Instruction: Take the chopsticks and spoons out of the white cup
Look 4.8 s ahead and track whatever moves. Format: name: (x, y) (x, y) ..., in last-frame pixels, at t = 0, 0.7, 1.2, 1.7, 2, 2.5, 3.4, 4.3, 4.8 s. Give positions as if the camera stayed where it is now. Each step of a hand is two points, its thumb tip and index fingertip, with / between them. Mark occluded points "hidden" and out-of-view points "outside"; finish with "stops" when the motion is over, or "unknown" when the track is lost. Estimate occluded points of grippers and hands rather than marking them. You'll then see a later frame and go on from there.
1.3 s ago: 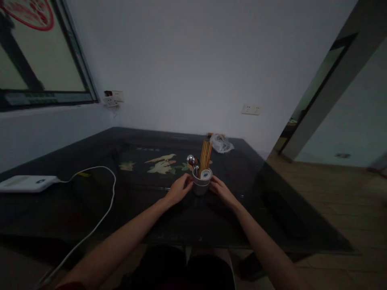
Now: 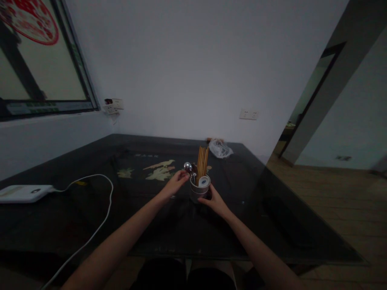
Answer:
bunch of chopsticks and metal spoons: (195, 170) (196, 170) (197, 170) (196, 170) (195, 170) (199, 163) (162, 148) (144, 176) (143, 177)
left hand: (189, 176)/(189, 175) (200, 178)/(203, 174) (200, 177)/(201, 174) (201, 174)/(200, 172) (200, 173)/(202, 173) (201, 165)/(201, 166) (165, 150)/(162, 150) (152, 178)/(149, 173) (155, 176)/(149, 173)

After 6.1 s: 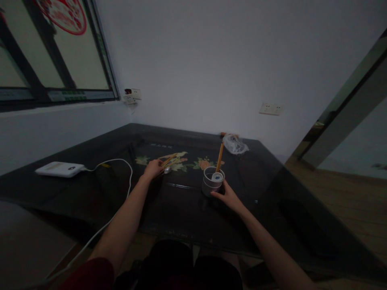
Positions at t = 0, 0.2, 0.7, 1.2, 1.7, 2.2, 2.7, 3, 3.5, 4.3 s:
left hand: (164, 168)/(163, 164) (164, 167)/(163, 164) (164, 166)/(162, 165) (163, 164)/(161, 162) (169, 161)/(170, 159) (189, 164)/(192, 161) (206, 173)/(204, 162) (208, 180)/(206, 164) (219, 178)/(222, 168) (218, 179)/(226, 172)

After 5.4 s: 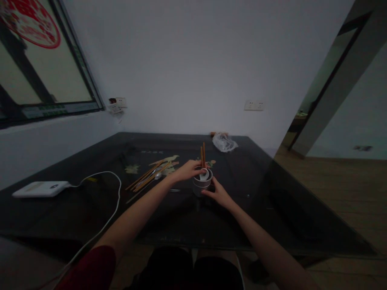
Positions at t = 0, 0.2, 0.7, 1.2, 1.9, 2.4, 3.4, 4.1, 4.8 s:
white spoons with wooden chopsticks: (204, 172) (202, 169) (170, 149) (158, 163) (162, 170) (165, 174) (165, 177) stops
left hand: (207, 172)/(209, 169) (205, 166)/(206, 164) (171, 146)/(171, 146) (159, 160)/(159, 161) unknown

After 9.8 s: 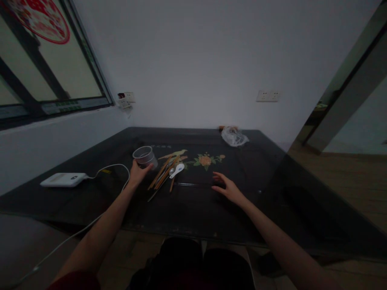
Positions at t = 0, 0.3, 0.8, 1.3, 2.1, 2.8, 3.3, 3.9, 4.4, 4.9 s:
left hand: (153, 163)/(143, 157) (153, 164)/(143, 159) (155, 167)/(146, 160) (155, 167)/(146, 160) (158, 159)/(152, 159) (205, 183)/(202, 185) (206, 188)/(202, 189) (205, 191)/(201, 192) stops
right hand: (213, 187)/(213, 173) (214, 187)/(212, 177) (214, 187)/(211, 180) (214, 187)/(211, 180) (214, 186)/(212, 179) (217, 182)/(217, 185) (214, 188)/(215, 189) (217, 187)/(218, 190) stops

